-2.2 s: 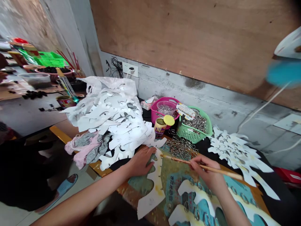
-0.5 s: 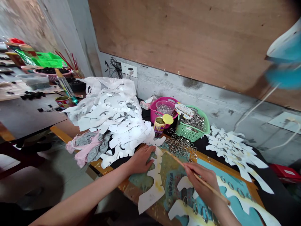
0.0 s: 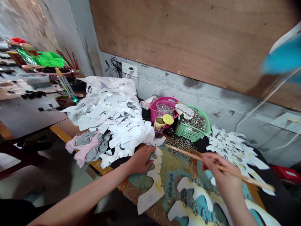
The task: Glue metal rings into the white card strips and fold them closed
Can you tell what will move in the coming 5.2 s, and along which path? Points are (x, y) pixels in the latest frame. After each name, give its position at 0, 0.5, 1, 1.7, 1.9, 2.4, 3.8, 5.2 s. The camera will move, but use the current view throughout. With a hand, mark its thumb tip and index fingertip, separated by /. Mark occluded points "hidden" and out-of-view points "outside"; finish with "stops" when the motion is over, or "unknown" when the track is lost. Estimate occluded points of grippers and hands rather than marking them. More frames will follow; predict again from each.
long wooden glue brush: (220, 167) (181, 118) (200, 126) (200, 157) (200, 157) (195, 157) (197, 156) (200, 163)
right hand: (202, 160)/(202, 158) (173, 115)/(174, 121) (194, 121)/(194, 126) (192, 156)/(189, 158) (192, 154)/(189, 157) (192, 153)/(189, 156) (192, 154)/(189, 155) (193, 160)/(191, 163)

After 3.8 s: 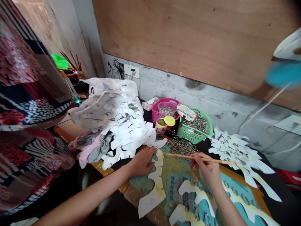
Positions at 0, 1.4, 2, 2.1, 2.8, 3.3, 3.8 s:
long wooden glue brush: (200, 159) (203, 166) (189, 123) (180, 122) (201, 156) (197, 161) (201, 162)
right hand: (195, 156)/(192, 158) (196, 163)/(194, 166) (182, 119)/(182, 127) (174, 119)/(176, 126) (199, 150)/(199, 158) (192, 156)/(191, 165) (193, 158)/(194, 167)

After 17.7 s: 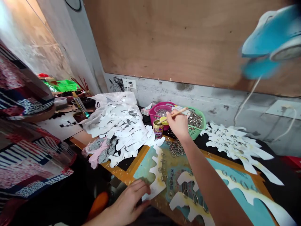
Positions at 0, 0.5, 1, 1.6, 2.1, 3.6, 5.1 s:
long wooden glue brush: (174, 116) (190, 123) (215, 195) (218, 204) (209, 220) outside (216, 200)
right hand: (167, 114)/(169, 120) (183, 119)/(185, 126) (202, 186)/(202, 193) (203, 195)/(203, 202) (205, 216)/(202, 214) (199, 225)/(196, 225) (196, 190)/(195, 197)

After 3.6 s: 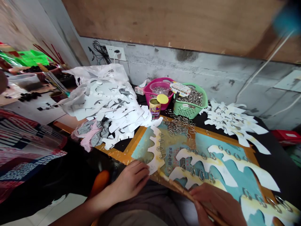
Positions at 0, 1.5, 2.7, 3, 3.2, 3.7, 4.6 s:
long wooden glue brush: (198, 204) (218, 176) (222, 189) (221, 191) (216, 195) (208, 178) (161, 175)
left hand: (147, 176)/(150, 176) (147, 177)/(151, 175) (147, 176)/(151, 175) (147, 176)/(151, 176) (147, 176)/(151, 176) (147, 176)/(150, 177) (149, 162)/(152, 157)
right hand: (199, 199)/(197, 201) (197, 168)/(196, 174) (205, 178)/(203, 182) (204, 181)/(202, 186) (200, 182)/(198, 188) (190, 166)/(186, 168) (166, 192)/(159, 189)

